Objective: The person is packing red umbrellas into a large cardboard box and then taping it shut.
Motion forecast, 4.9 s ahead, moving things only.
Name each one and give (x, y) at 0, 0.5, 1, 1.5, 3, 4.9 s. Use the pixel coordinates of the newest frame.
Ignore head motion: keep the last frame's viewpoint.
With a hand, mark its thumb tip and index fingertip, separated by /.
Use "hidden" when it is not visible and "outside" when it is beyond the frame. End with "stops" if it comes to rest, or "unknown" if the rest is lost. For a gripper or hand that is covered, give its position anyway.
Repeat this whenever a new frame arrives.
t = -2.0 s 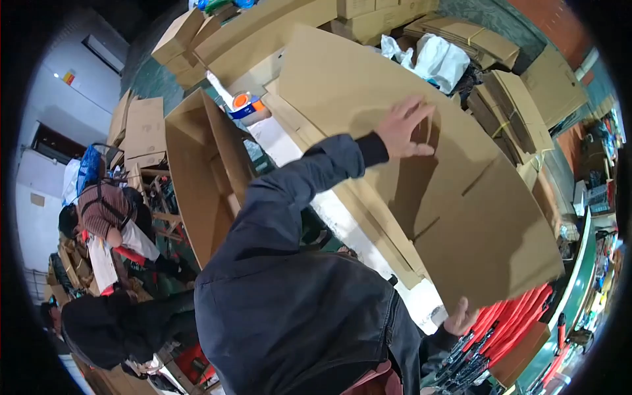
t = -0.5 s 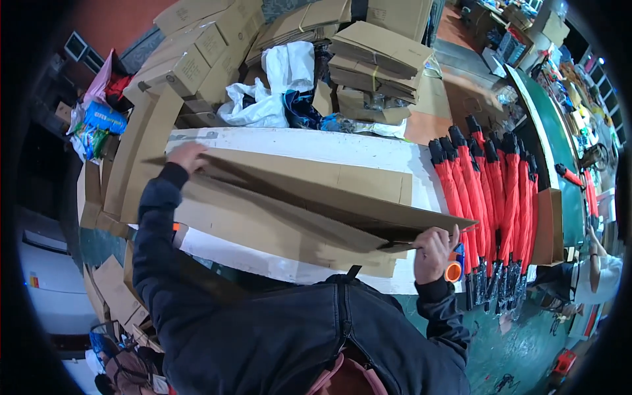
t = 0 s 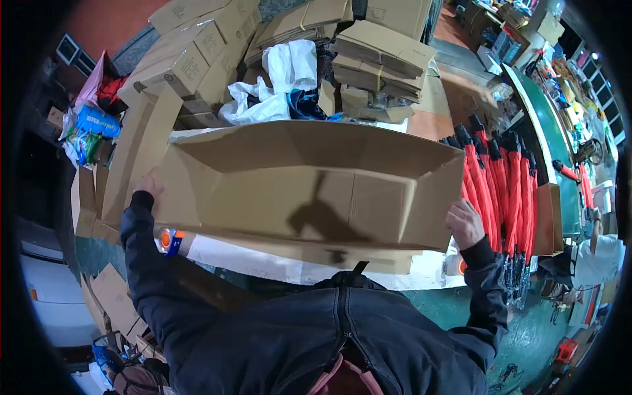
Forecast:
long cardboard box: (308, 188) (291, 196) (286, 202) (299, 203) (321, 209) (242, 200)
blue and orange tape dispenser: (459, 266) (459, 266) (459, 266) (459, 266) (459, 266) (253, 192)
left hand: (158, 180)/(154, 172) (169, 170)/(169, 172) (182, 218)/(182, 205) (207, 186)/(204, 195) (194, 172)/(178, 162) (244, 190)/(256, 192)
right hand: (448, 223)/(453, 224) (454, 232)/(456, 231) (391, 235)/(382, 227) (373, 273)/(376, 258) (410, 225)/(425, 208) (295, 210)/(269, 196)

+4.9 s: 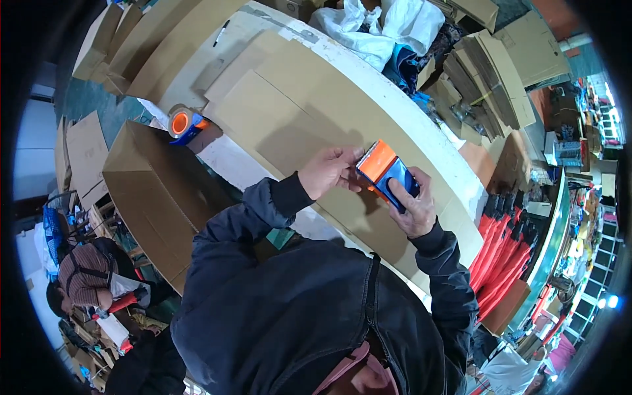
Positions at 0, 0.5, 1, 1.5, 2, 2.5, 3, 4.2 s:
long cardboard box: (341, 153) (341, 153) (341, 153) (341, 153) (328, 156) (352, 170) (362, 184) (343, 188)
blue and orange tape dispenser: (387, 174) (373, 159) (330, 128) (318, 121) (316, 120) (411, 209) (470, 276) (471, 195)
left hand: (353, 146)/(362, 155) (312, 108)/(308, 111) (254, 72)/(253, 77) (259, 69)/(256, 75) (275, 79)/(268, 60) (270, 74)/(261, 68) (242, 71)/(241, 63) (247, 61)/(238, 57)
right hand: (392, 202)/(389, 181) (382, 191)/(381, 167) (346, 155)/(339, 128) (335, 142)/(329, 118) (329, 139)/(325, 117) (415, 219)/(410, 199) (469, 291)/(469, 278) (469, 197)/(470, 195)

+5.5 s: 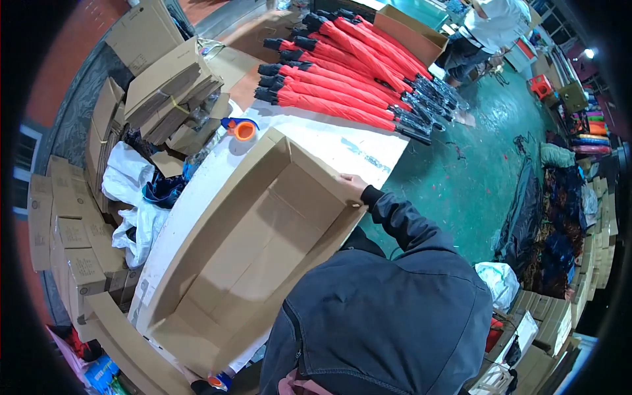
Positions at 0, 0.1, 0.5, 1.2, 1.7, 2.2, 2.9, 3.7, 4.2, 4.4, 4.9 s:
bunch of red umbrellas: (336, 101) (336, 101) (336, 101) (339, 103) (334, 113) (338, 115) (342, 107) (301, 98) (239, 306) (224, 310) (228, 298)
left hand: (174, 361)/(180, 355) (171, 356)/(176, 351) (155, 340)/(152, 343) (365, 129)/(349, 121) (348, 118)/(334, 129) (338, 110)/(327, 114) (350, 108)/(338, 108) (353, 102)/(314, 112) (263, 287)/(250, 294) (243, 295)/(234, 303) (248, 283)/(246, 282)
right hand: (335, 171)/(331, 177) (339, 175)/(337, 179) (397, 126)/(400, 122) (411, 121)/(408, 111) (386, 115)/(383, 99) (364, 111)/(358, 98) (370, 112)/(359, 95) (381, 102)/(340, 71) (283, 264)/(237, 258) (256, 279)/(221, 273) (228, 288)/(214, 281)

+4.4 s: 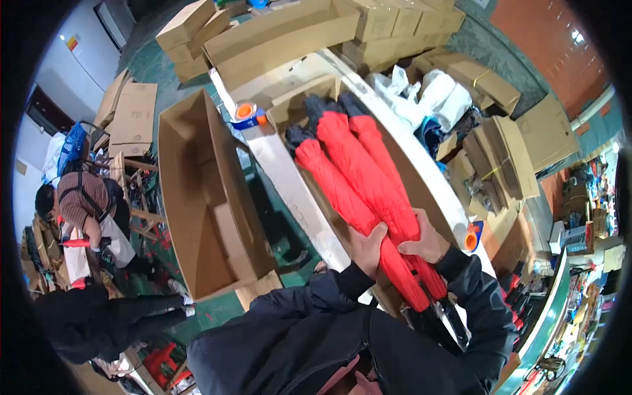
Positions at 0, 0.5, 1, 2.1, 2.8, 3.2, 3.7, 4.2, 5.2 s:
bunch of red umbrellas: (370, 193) (350, 182) (377, 208) (364, 201) (363, 203) (365, 200) (364, 204) (351, 204) (349, 191)
left hand: (385, 222)/(370, 203) (354, 207)/(352, 202) (395, 233)/(413, 217) (390, 217)/(406, 215) (370, 180)/(384, 183) (366, 176)/(387, 173) (355, 164)/(364, 156) (335, 148)/(336, 141) (390, 259)/(399, 258)
right hand: (401, 244)/(407, 207) (371, 193)/(371, 176) (443, 287)/(455, 268) (388, 262)/(398, 253) (372, 295)/(378, 284) (373, 296)/(378, 287) (379, 300)/(385, 289) (385, 304)/(392, 294) (391, 297)/(388, 300)

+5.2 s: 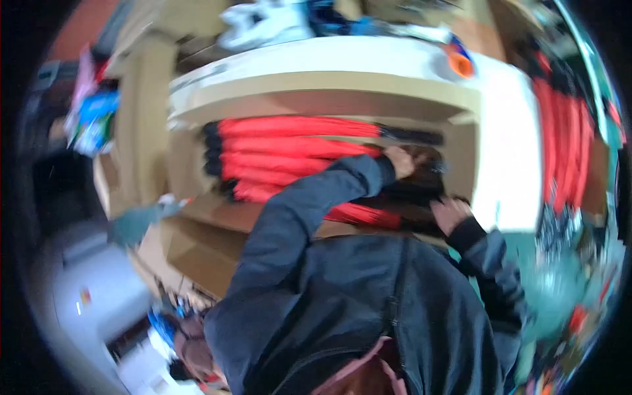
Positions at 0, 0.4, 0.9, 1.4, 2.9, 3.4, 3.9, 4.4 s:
bunch of red umbrellas: (301, 163) (305, 160) (314, 159) (314, 151) (320, 165) (321, 168) (324, 152) (320, 155)
clear plastic handle sleeve: hidden hidden hidden hidden (470, 227) (456, 211) (415, 173) hidden
left hand: (406, 161)/(414, 148) (357, 172)/(362, 157) (409, 190)/(414, 181) (409, 171)/(415, 167) (423, 222)/(447, 199) (446, 230)/(456, 204) (363, 179)/(367, 165) (366, 173)/(369, 151)
right hand: (434, 208)/(435, 209) (433, 209)/(431, 209) (435, 208)/(438, 207) (435, 201)/(436, 200) (496, 242)/(487, 225) (481, 226)/(475, 209) (507, 205)/(513, 189) (546, 191)/(550, 181)

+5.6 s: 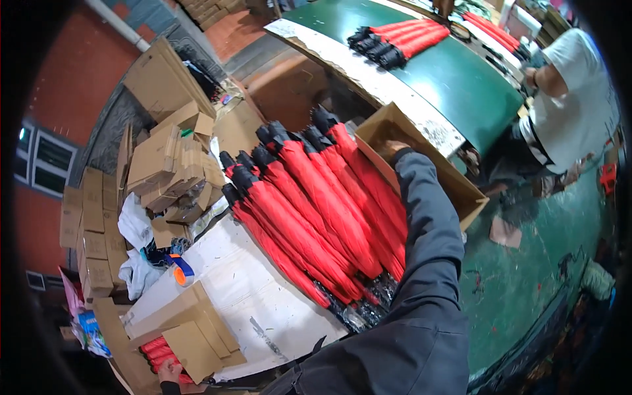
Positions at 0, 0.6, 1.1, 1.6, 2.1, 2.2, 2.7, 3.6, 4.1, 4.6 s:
clear plastic handle sleeve: hidden (296, 151) (175, 378) outside outside (215, 394) outside outside outside (195, 390)
left hand: (179, 370)/(172, 367) (187, 348)/(182, 338) outside/(153, 380) outside (214, 386)/(211, 378) (221, 386)/(217, 378) outside/(200, 385) outside/(195, 386) (184, 392)/(190, 389) (190, 388)/(194, 387)
right hand: (377, 139)/(377, 141) (303, 157)/(301, 159) (176, 381)/(181, 379) outside (203, 394)/(206, 391) (212, 393)/(214, 391) outside outside outside (193, 392)/(198, 391)

